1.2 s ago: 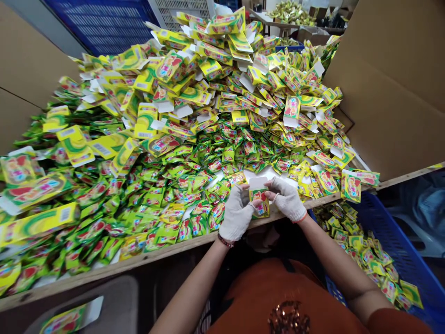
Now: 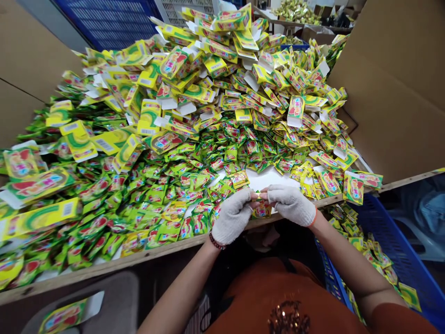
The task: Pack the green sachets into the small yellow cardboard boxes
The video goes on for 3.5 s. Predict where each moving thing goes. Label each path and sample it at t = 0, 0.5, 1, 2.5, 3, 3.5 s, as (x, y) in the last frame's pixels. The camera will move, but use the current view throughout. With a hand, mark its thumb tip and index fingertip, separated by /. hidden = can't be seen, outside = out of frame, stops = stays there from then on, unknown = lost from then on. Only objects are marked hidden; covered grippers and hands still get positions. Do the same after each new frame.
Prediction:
small yellow cardboard box: (260, 205) (427, 262) hidden hidden hidden hidden
bunch of green sachets: hidden hidden (245, 174) (269, 185) (269, 185) (268, 182)
small yellow cardboard box: (166, 142) (166, 142) (166, 142) hidden (216, 152) (221, 158)
left hand: (255, 203)/(259, 199) (237, 177)/(237, 179) (246, 173)/(241, 175) (171, 143)/(167, 133) (221, 177)/(219, 169) (260, 189)/(258, 191)
right hand: (271, 202)/(257, 204) (314, 172)/(295, 184) (264, 169)/(267, 164) (266, 183)/(269, 180) (266, 184)/(268, 183) unknown

